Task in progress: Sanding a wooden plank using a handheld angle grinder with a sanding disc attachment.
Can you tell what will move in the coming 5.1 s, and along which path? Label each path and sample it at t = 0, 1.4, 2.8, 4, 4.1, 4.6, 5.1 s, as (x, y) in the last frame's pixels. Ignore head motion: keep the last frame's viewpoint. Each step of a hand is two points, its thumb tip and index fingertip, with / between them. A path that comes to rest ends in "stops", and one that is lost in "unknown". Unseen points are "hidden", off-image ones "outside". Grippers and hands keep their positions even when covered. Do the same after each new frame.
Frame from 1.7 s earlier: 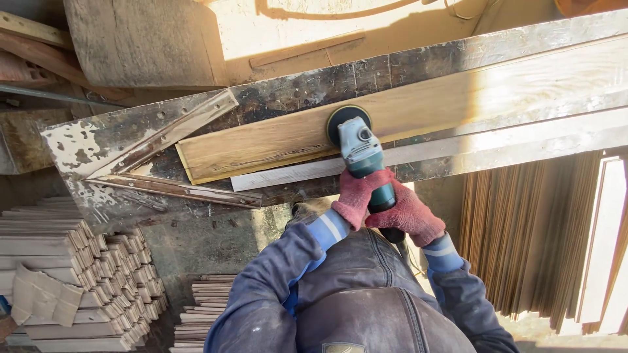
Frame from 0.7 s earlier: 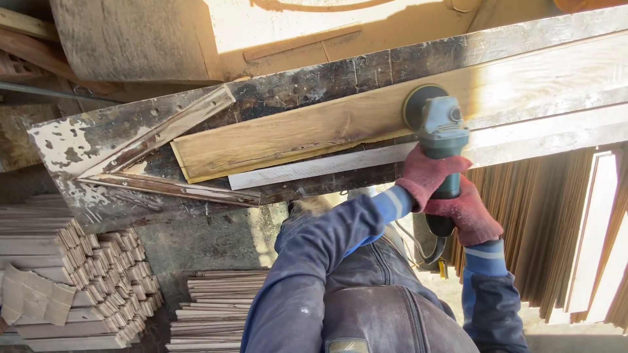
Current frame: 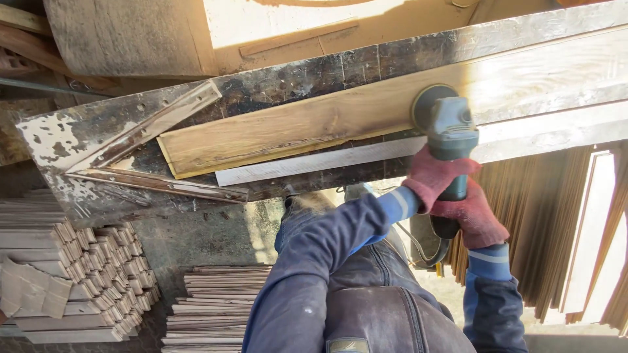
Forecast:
teal angle grinder: (450, 152) (477, 116) (217, 158) (213, 161) (199, 163) (191, 176) (356, 143)
left hand: (483, 163)/(463, 145) (518, 115)/(476, 105) (227, 147)/(227, 148) (231, 147)/(229, 141) (215, 148)/(215, 143) (200, 169)/(209, 162) (385, 141)/(370, 128)
right hand: (420, 210)/(437, 184) (464, 177)/(469, 147) (234, 215)/(235, 184) (225, 225)/(227, 194) (214, 227)/(216, 195) (208, 232)/(211, 200) (341, 201)/(353, 175)

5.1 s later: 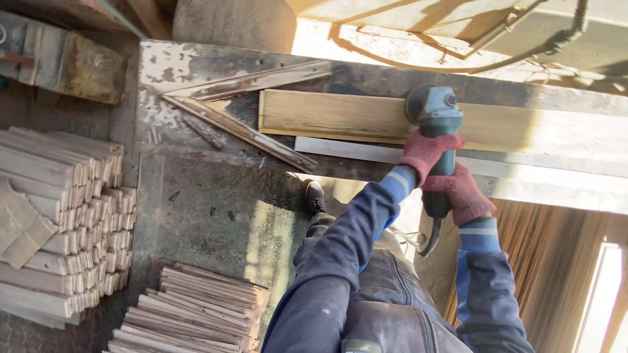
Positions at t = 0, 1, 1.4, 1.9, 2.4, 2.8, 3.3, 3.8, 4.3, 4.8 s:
teal angle grinder: (439, 140) (433, 134) (565, 159) (484, 148) (340, 138) (296, 144) (307, 152) (411, 154) (545, 171) (495, 159)
left hand: (468, 142)/(446, 136) (446, 131)/(420, 126) (592, 168)/(564, 156) (514, 151)/(487, 143) (365, 136)/(350, 133) (313, 139)/(304, 137) (324, 149)/(310, 149) (437, 158)/(416, 150) (576, 182)/(548, 169) (521, 167)/(497, 157)
right hand: (416, 185)/(428, 168) (425, 179)/(432, 157) (534, 198)/(542, 183) (461, 195)/(470, 175) (330, 195)/(339, 171) (294, 197)/(304, 170) (306, 206)/(314, 174) (394, 206)/(406, 182) (513, 214)/(526, 195) (471, 206)/(481, 186)

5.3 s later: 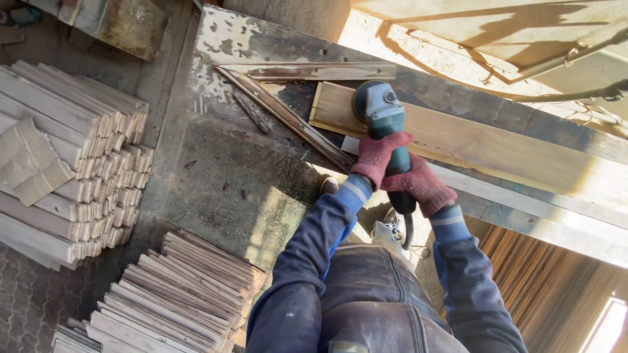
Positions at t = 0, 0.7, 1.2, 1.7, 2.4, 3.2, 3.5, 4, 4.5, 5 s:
teal angle grinder: (388, 135) (444, 152) outside (557, 202) (571, 223) (520, 218) (460, 194) (523, 217) (512, 212) (468, 194)
left hand: (414, 135)/(395, 133) (463, 154)/(435, 146) outside/(622, 226) (590, 212)/(547, 197) (602, 238)/(569, 217) (545, 228)/(520, 212) (489, 203)/(460, 189) (546, 231)/(523, 213) (539, 224)/(511, 208) (493, 205)/(466, 191)
right hand: (372, 191)/(382, 166) (431, 202)/(441, 175) (591, 266)/(599, 248) (535, 254)/(545, 229) (530, 263)/(544, 245) (488, 259)/(503, 243) (436, 245)/(449, 219) (484, 257)/(501, 240) (481, 258)/(495, 235) (445, 246)/(459, 219)

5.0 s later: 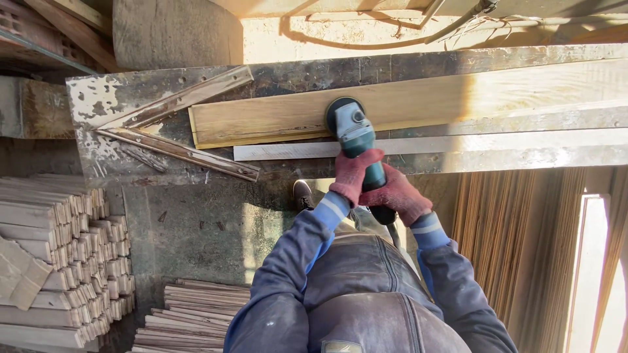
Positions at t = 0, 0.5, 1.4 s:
teal angle grinder: (361, 150) (449, 136) (223, 148)
left hand: (385, 151)/(367, 147) (475, 144)/(458, 133) (237, 138)/(233, 139)
right hand: (352, 206)/(363, 176) (420, 187)/(435, 165) (229, 197)/(236, 163)

